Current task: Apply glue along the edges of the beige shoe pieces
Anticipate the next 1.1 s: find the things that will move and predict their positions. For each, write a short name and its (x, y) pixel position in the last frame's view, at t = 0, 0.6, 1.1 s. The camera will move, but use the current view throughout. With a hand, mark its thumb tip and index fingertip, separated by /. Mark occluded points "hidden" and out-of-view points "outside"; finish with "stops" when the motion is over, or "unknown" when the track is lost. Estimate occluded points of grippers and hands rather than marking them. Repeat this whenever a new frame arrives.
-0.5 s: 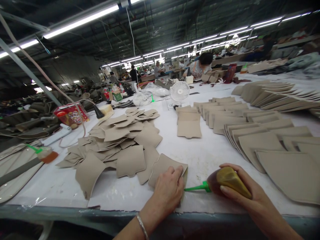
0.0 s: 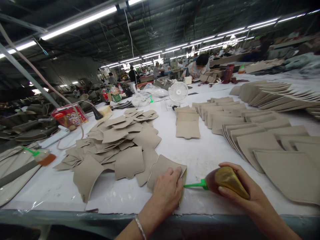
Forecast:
amber glue bottle with green nozzle: (223, 182) (222, 180) (223, 173)
right hand: (220, 185)/(221, 168) (218, 178)/(219, 164) (221, 176)/(223, 162)

